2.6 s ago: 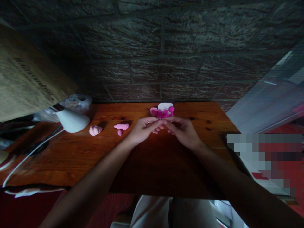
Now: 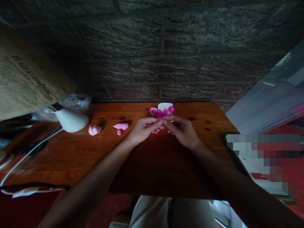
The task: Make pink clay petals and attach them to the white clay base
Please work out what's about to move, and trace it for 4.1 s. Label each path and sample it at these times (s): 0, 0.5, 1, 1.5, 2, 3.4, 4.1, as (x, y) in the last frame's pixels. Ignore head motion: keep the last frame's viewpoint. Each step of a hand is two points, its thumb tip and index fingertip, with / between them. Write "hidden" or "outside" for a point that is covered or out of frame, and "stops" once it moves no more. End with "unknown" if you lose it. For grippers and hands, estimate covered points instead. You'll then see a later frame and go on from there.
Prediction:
left hand: (163, 123)/(164, 124) (163, 121)/(163, 124) (163, 124)/(162, 121) (161, 121)/(161, 120) (162, 123)/(162, 119) (162, 123)/(161, 121) (160, 122)/(160, 117)
right hand: (163, 122)/(160, 121) (162, 121)/(160, 122) (161, 123)/(160, 122) (162, 121)/(160, 121) (163, 120)/(159, 121) (163, 123)/(167, 120) (166, 123)/(165, 119)

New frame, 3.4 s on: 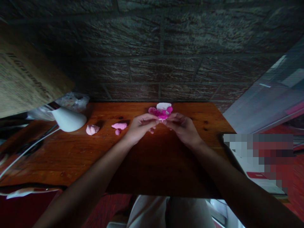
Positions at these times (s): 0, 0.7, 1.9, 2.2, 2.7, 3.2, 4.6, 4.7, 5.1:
left hand: (161, 123)/(159, 120) (158, 121)/(159, 117) (158, 121)/(157, 115) (158, 121)/(156, 115) (158, 120)/(156, 115) (157, 120)/(156, 115) (161, 125)/(162, 120) stops
right hand: (161, 122)/(165, 120) (164, 122)/(163, 118) (162, 122)/(159, 122) (161, 123)/(160, 122) (160, 125)/(160, 124) (161, 122)/(161, 124) (162, 122)/(160, 122) (162, 122)/(160, 122) (162, 123)/(159, 120)

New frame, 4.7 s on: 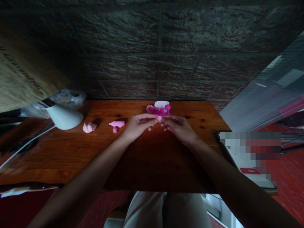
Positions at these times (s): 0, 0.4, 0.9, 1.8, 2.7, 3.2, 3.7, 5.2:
small pink clay petal bud: (160, 118) (159, 117) (159, 118) (159, 118) (159, 118) (159, 118) (149, 112) (151, 134)
tiny pink clay ball: (150, 129) (150, 129) (150, 129) (150, 129) (150, 129) (150, 129) (150, 129) (158, 123)
left hand: (159, 122)/(160, 118) (159, 121)/(158, 117) (159, 122)/(158, 119) (159, 122)/(159, 119) (160, 123)/(160, 118) (160, 122)/(159, 119) (150, 116)/(149, 114) (157, 124)/(159, 125)
right hand: (160, 120)/(158, 120) (160, 121)/(157, 118) (158, 122)/(157, 119) (159, 120)/(157, 119) (160, 118)/(158, 118) (160, 118)/(157, 119) (149, 131)/(147, 130) (158, 124)/(155, 124)

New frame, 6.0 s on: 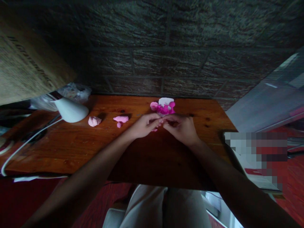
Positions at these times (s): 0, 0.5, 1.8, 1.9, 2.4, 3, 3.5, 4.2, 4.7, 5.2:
small pink clay petal bud: (155, 130) (155, 130) (155, 130) (155, 130) (155, 130) (155, 130) (155, 123) (153, 104) (147, 106) (150, 110)
tiny pink clay ball: (162, 121) (165, 117) (162, 119) (161, 118) (161, 124) (162, 123) (162, 121) (169, 113) (158, 121) (158, 122)
left hand: (165, 122)/(161, 126) (141, 104)/(140, 105) (122, 122)/(122, 118) (121, 122)/(122, 118) (156, 129)/(155, 124) (155, 132)/(157, 131) (155, 125)/(157, 124) (156, 106)/(155, 104) (149, 109)/(148, 106) (151, 113)/(151, 109)
right hand: (164, 122)/(161, 121) (165, 116)/(163, 113) (162, 120)/(160, 117) (162, 120)/(160, 116) (162, 126)/(160, 119) (161, 126)/(160, 123) (163, 121)/(162, 117) (171, 113)/(167, 108) (158, 125)/(156, 122) (158, 124)/(156, 119)

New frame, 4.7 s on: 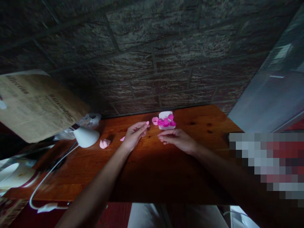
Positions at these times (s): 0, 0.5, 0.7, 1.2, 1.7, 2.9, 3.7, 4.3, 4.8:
small pink clay petal bud: (148, 124) (150, 127) (149, 125) (151, 128) (151, 126) (152, 129) stops
left hand: (149, 127)/(149, 124) (152, 129)/(152, 126) (151, 129)/(151, 125) (153, 130)/(153, 127) (153, 130)/(153, 127) (154, 131)/(154, 129) stops
right hand: (159, 140)/(157, 137) (159, 139)/(158, 134) (159, 138)/(158, 135) (159, 141)/(160, 133) (158, 140)/(157, 137) (157, 141)/(157, 141) (157, 143)/(160, 146) (157, 140)/(160, 144) (159, 137)/(160, 139)

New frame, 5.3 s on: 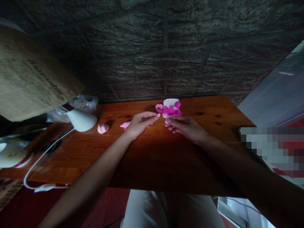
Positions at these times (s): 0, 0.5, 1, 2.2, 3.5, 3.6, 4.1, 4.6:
small pink clay petal bud: (158, 115) (159, 116) (162, 118) (164, 119) stops
left hand: (161, 119)/(159, 117) (160, 120)/(160, 118) (164, 122)/(164, 119) stops
right hand: (165, 122)/(165, 124) (165, 123)/(165, 126) (167, 120)/(165, 118) (165, 121)/(163, 122) (164, 122)/(162, 119) (164, 121)/(162, 120) (165, 121)/(163, 120) (165, 121)/(163, 117)

